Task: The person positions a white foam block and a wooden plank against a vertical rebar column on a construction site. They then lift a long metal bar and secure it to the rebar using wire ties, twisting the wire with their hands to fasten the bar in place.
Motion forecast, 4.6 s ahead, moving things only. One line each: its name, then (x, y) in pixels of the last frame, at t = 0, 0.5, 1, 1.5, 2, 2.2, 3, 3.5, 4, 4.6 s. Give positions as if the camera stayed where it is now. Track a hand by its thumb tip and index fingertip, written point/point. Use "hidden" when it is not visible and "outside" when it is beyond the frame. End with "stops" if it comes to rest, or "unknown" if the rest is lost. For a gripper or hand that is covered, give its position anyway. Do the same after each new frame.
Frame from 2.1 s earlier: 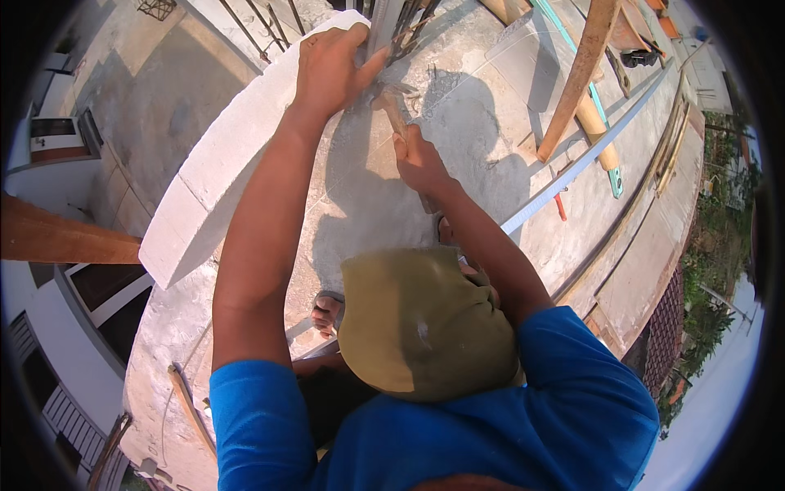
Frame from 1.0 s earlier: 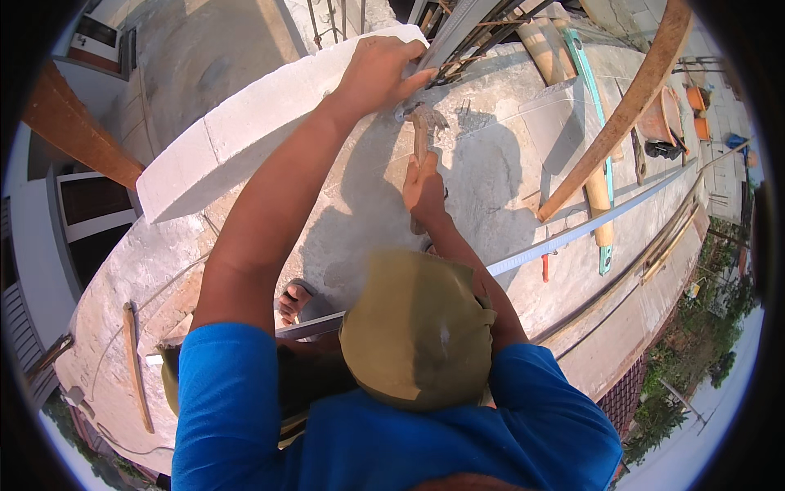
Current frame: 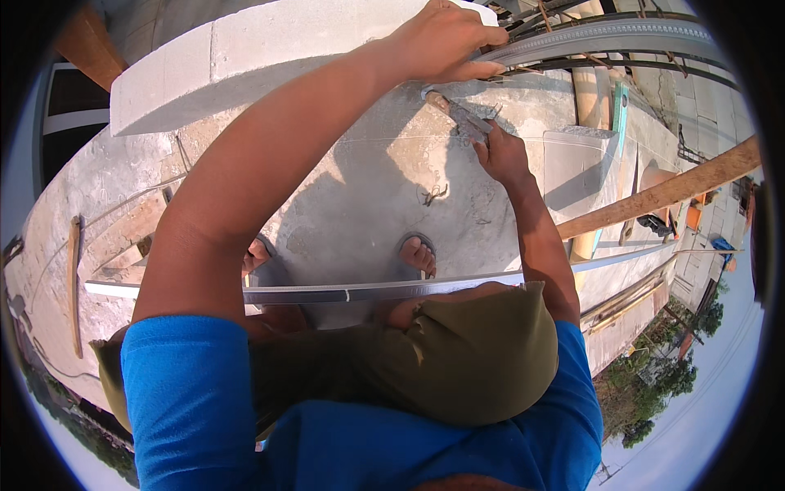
white foam block: (288, 49) (282, 52) (295, 45) (288, 42) (290, 32) (288, 33) (283, 44) (262, 67) (196, 127) (301, 98)
claw hammer with wooden handle: (464, 118) (457, 104) (450, 106) (442, 162) (451, 168) stops
long grey metal channel bar: (589, 39) (589, 39) (589, 39) (589, 39) (608, 61) (603, 59) (584, 61) (576, 62) (583, 61) (549, 25)
left hand: (494, 67)/(492, 42) (486, 60)/(493, 40) (486, 65)/(478, 40) (487, 65)/(474, 40) (488, 65)/(490, 45) (487, 68)/(489, 43) (336, 57)/(401, 1) (286, 76)/(355, 2) (218, 151)/(273, 64) (538, 45)/(526, 23)
right hand: (471, 134)/(481, 124) (466, 122)/(476, 112) (459, 121)/(472, 111) (460, 165)/(467, 146) (628, 21)/(660, 25) (626, 21)/(659, 28) (622, 11)/(644, 18) (627, 17)/(650, 24) (622, 13)/(648, 11) (572, 60)/(570, 55)

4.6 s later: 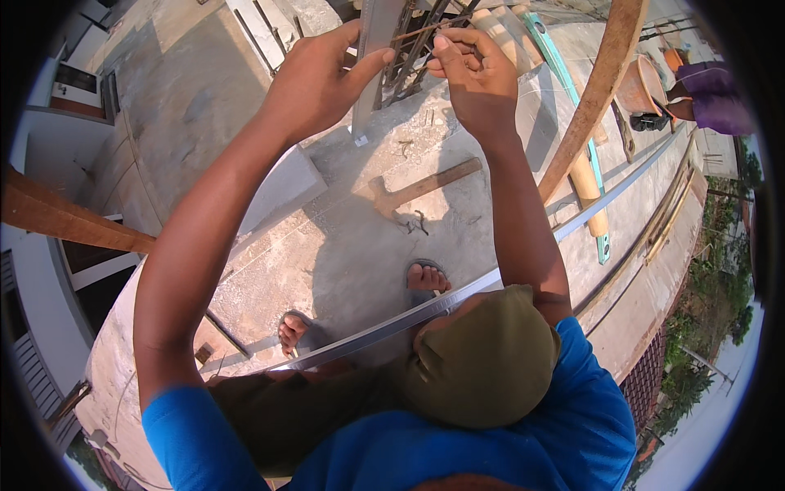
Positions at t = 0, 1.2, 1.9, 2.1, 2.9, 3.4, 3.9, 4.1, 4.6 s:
long grey metal channel bar: (378, 37) (402, 22) (398, 18) (410, 1) (425, 61) (426, 69) (422, 65) (423, 64) (418, 56)
left hand: (387, 57)/(375, 43) (386, 78)/(374, 49) (353, 91)/(348, 78) (356, 87)/(352, 79) (356, 128)/(361, 128) stops
right hand: (428, 44)/(434, 38) (412, 100)/(410, 92) (361, 85)/(363, 74) (365, 94)/(362, 75) (383, 118)/(385, 91) (382, 126)/(384, 93) (381, 131)/(382, 97) (377, 127)/(383, 95) (427, 192)/(419, 166)

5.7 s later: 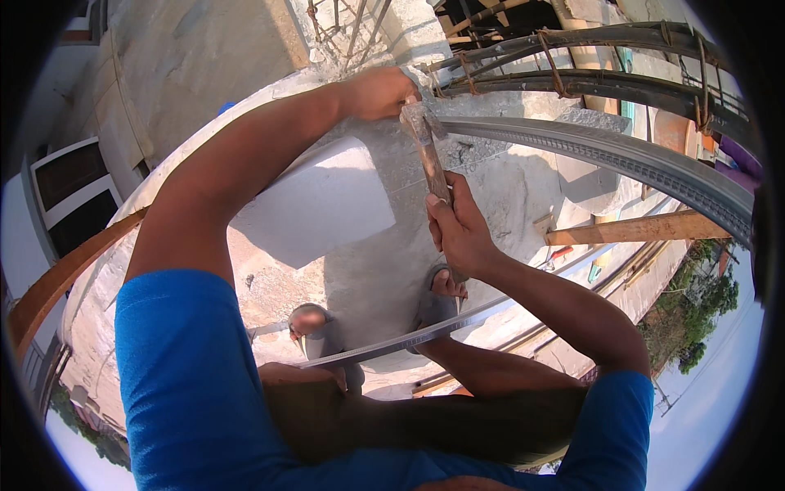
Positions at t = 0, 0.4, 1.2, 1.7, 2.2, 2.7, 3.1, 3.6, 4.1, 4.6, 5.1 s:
claw hammer with wooden handle: (430, 166) (404, 159) (418, 158) (421, 156) (415, 157) (417, 160) (444, 152) (414, 164) (428, 159) (425, 159) (431, 166)
long grey metal channel bar: (589, 144) (589, 144) (589, 144) (589, 144) (589, 144) (589, 144) (589, 144) (647, 167) (659, 158) (643, 153) (652, 159)
left hand: (409, 114)/(414, 105) (408, 113)/(411, 108) (410, 114)/(407, 108) (410, 115)/(410, 106) (409, 110)/(417, 96) (414, 109)/(420, 94) (412, 99)/(424, 91) (584, 266)/(624, 119) (621, 211)/(648, 138) (622, 207)/(658, 143) (621, 217)/(648, 142)
right hand: (434, 196)/(431, 183) (400, 181)/(401, 172) (407, 178)/(407, 169) (411, 176)/(407, 170) (409, 176)/(407, 171) (411, 175)/(410, 168) (430, 199)/(457, 160) (399, 200)/(419, 156) (397, 192)/(441, 155) (401, 194)/(430, 151) (412, 198)/(442, 162)

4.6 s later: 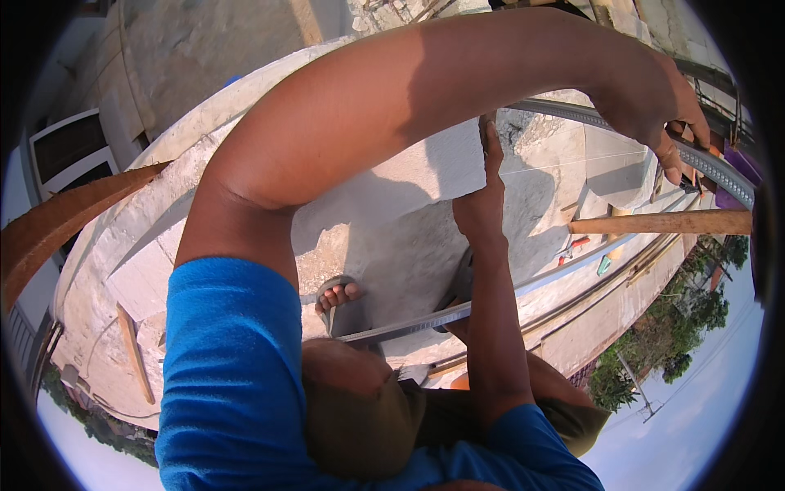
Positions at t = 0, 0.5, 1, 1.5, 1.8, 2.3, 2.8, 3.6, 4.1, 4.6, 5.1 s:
white foam block: (356, 196) (356, 196) (340, 183) (320, 244) (339, 234) stops
claw hammer with wooden handle: (486, 133) (493, 140) (499, 130) (510, 162) (448, 116) (436, 50) (457, 78) (447, 88) (453, 84) (446, 87) (447, 71)
left hand: (676, 191)/(696, 147) (677, 198)/(690, 145) (354, 224)/(404, 113) (349, 279)/(414, 205) (463, 186)/(425, 115) (401, 87)/(373, 73) (435, 100)/(411, 85) (417, 103)/(403, 88) (418, 104)/(404, 86) (411, 106)/(396, 92) (417, 92)/(400, 76)
right hand: (460, 164)/(493, 126) (473, 168)/(505, 137) (499, 168)/(503, 141) (511, 212)/(505, 163) (424, 197)/(457, 116) (668, 201)/(697, 172) unknown

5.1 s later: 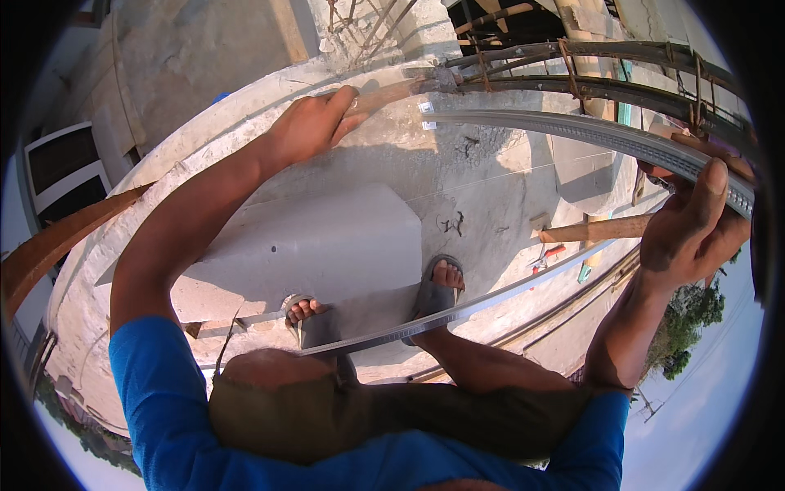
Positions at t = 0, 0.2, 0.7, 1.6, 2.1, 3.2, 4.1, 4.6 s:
claw hammer with wooden handle: (390, 95) (394, 105) (396, 110) (394, 104) (392, 109) (394, 108) (394, 112) (342, 139)
long grey metal channel bar: (601, 134) (607, 136) (615, 142) (614, 140) (608, 137) (605, 135) (623, 149) (628, 143)
left hand: (362, 118)/(347, 104) (364, 126)/(350, 113) (363, 130)/(349, 116) (363, 127)/(349, 114) (361, 131)/(345, 117) (364, 127)/(348, 116) (364, 131)/(349, 118) (307, 231)/(267, 199)
right hand: (708, 170)/(710, 141) (708, 165)/(711, 141) (702, 168)/(714, 143) (705, 161)/(713, 139) (705, 155)/(720, 132) (701, 155)/(729, 145) (703, 155)/(716, 149) (593, 237)/(623, 233)

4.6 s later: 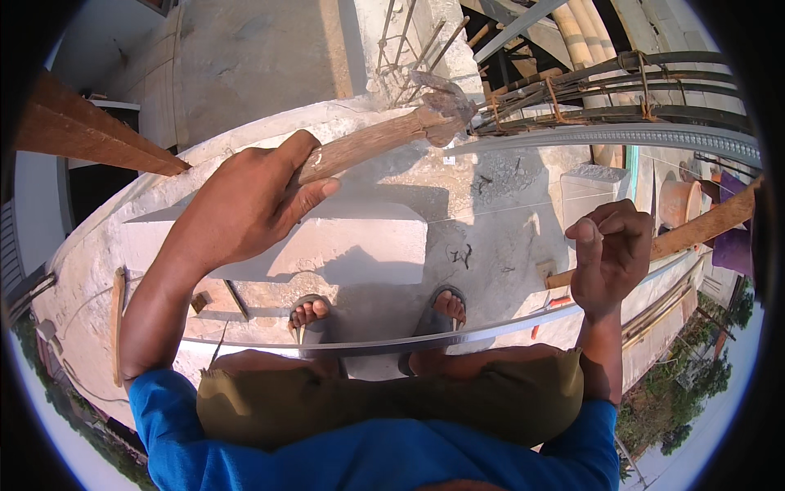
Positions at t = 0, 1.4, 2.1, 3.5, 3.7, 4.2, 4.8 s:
white foam block: (288, 248) (311, 144) (333, 130) (302, 144) (298, 134) (301, 151) (323, 146)
claw hammer with wooden handle: (374, 140) (307, 251) (307, 251) (307, 251) (307, 251) (307, 251) hidden
left hand: (334, 193)/(307, 167) (221, 229)/(213, 162) (264, 189)/(284, 118) (172, 195)/(163, 194) (176, 177)/(169, 177) (200, 180)/(198, 191) (200, 209)/(196, 187)
right hand: (574, 226)/(602, 221) (377, 156)/(300, 121) (441, 115)/(378, 73) (395, 146)/(346, 86) (400, 144)/(348, 77) (396, 162)/(381, 89) (395, 152)/(375, 107)

